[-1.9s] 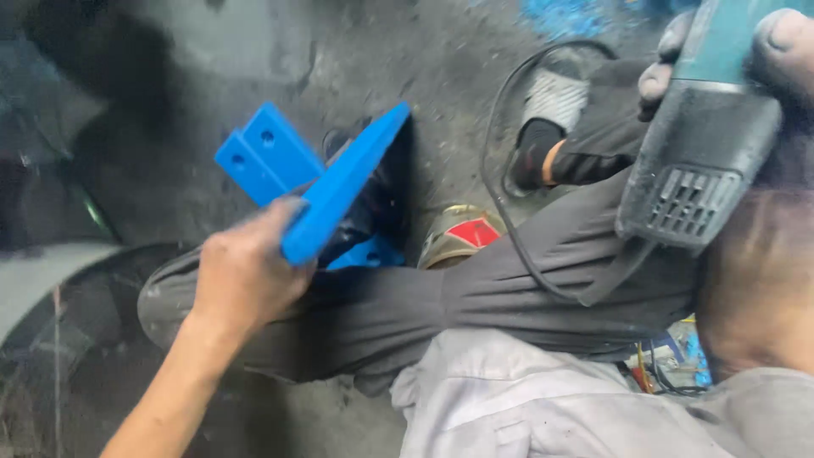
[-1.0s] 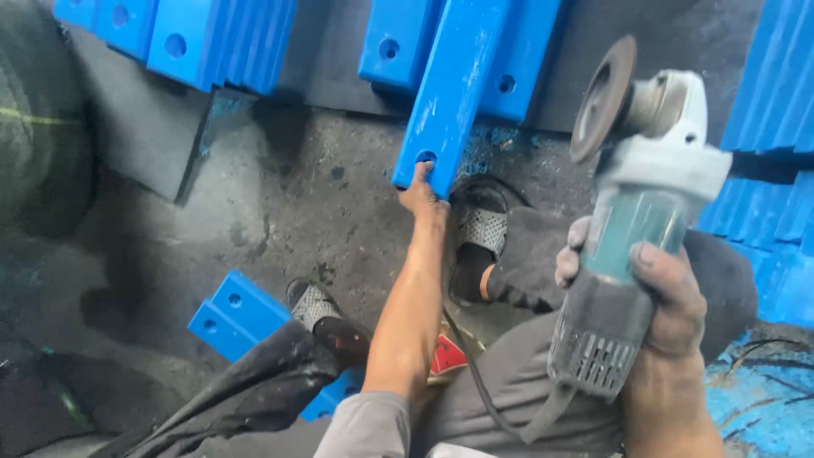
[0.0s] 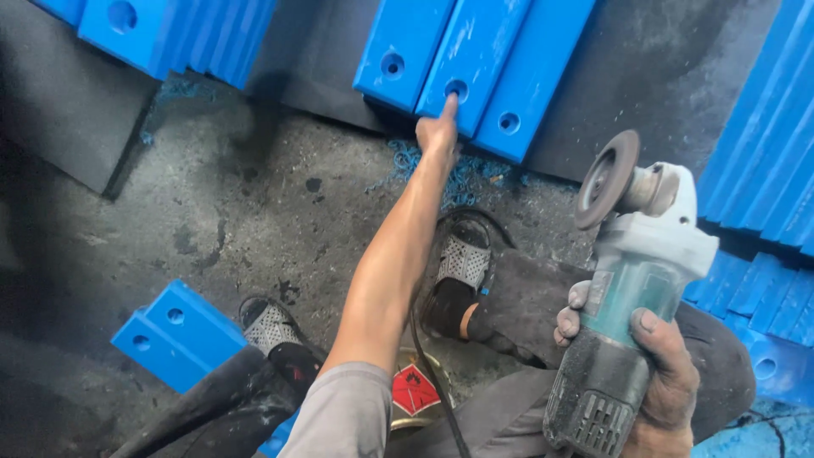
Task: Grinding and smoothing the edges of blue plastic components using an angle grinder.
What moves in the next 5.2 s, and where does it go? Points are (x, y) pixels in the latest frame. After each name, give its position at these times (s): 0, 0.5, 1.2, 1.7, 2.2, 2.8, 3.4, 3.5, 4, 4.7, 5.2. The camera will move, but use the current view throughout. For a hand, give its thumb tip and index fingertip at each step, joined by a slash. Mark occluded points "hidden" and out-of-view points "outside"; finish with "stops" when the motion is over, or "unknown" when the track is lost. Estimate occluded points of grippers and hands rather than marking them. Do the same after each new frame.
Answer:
angle grinder: (626, 305) (578, 283) (415, 309) (414, 300) (368, 327) (213, 273) (202, 414) (202, 416) (206, 418) (203, 394) (207, 415)
blue plastic bar with holes: (481, 38) (379, 88) stops
blue plastic bar with holes: (172, 365) (172, 365) (252, 379) (225, 390) (226, 262) (226, 272) (237, 268) (234, 273) stops
left hand: (456, 96)/(453, 118) (57, 335)/(26, 319) (268, 395)/(261, 417) (261, 417)/(247, 420) (212, 325)/(191, 312) (204, 385)/(180, 382) (228, 365)/(216, 375) (225, 369)/(213, 378) (231, 366)/(218, 376) (223, 374)/(215, 378) (227, 371)/(214, 381)
right hand: (649, 317)/(593, 277) (609, 304)/(561, 289) (411, 329)/(430, 307) (413, 312)/(427, 302) (354, 346)/(369, 295) (225, 300)/(212, 256) (225, 430)/(186, 400) (226, 432)/(187, 403) (231, 436)/(193, 406) (224, 415)/(202, 384) (229, 431)/(190, 399)

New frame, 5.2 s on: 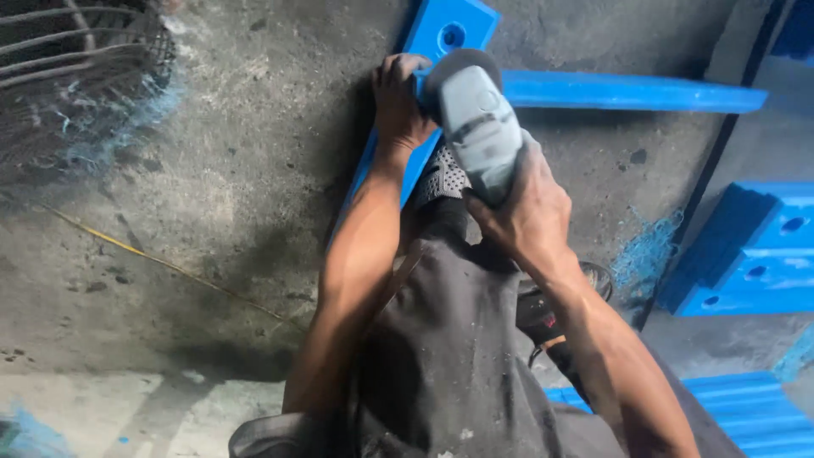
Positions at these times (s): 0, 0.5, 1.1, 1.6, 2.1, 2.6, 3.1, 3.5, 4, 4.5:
angle grinder: (487, 153) (634, 176) (684, 169) (553, 142) (692, 163) (689, 181) (642, 180) (759, 195) (768, 187) (778, 202)
blue plastic bar with holes: (589, 92) (591, 93) (599, 91) (606, 83) (596, 87) (590, 97) (580, 93) (585, 92) (578, 81) (580, 85)
left hand: (454, 93)/(423, 60) (457, 90)/(431, 64) (457, 87)/(432, 60) (466, 74)/(445, 50) (461, 72)/(439, 50) (464, 76)/(437, 55) (463, 77)/(439, 54) (462, 75)/(434, 50) (462, 65)/(434, 45) (460, 64)/(431, 43)
right hand: (474, 194)/(527, 131) (590, 197)/(648, 185) (637, 186)/(694, 173) (525, 186)/(600, 126) (645, 186)/(709, 179) (648, 194)/(711, 196) (605, 202)/(675, 187) (714, 203)/(778, 204) (727, 185)/(796, 182) (743, 197)/(799, 202)

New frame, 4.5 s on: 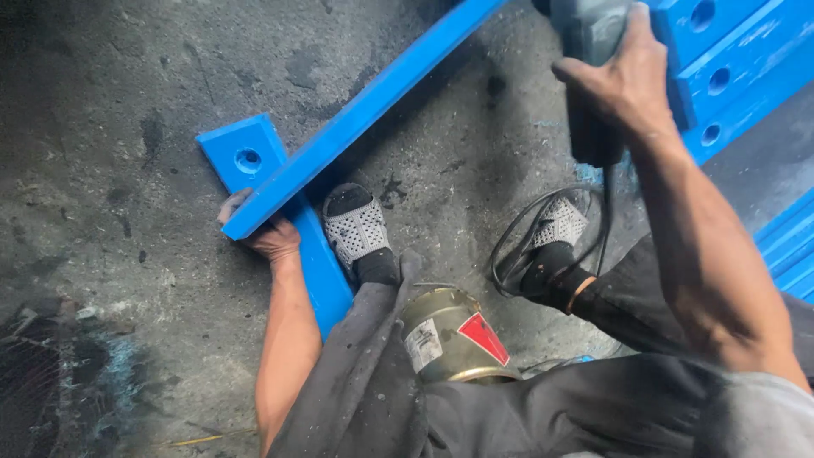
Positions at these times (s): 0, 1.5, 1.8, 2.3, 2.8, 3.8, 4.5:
angle grinder: (594, 45) (601, 17) (497, 120) (313, 150) (458, 196) (743, 288) outside
blue plastic bar with holes: (369, 107) (385, 96) (380, 106) (283, 187) (385, 110) (604, 210) (631, 358)
left hand: (266, 193)/(242, 196) (278, 192)/(255, 188) (283, 195)/(254, 194) (290, 188)/(252, 186) (278, 182)/(249, 184) (604, 191)/(663, 112) (611, 368)/(609, 347)
right hand: (561, 69)/(615, 26) (572, 68)/(616, 21) (486, 158)/(495, 87) (262, 184)/(281, 147) unknown

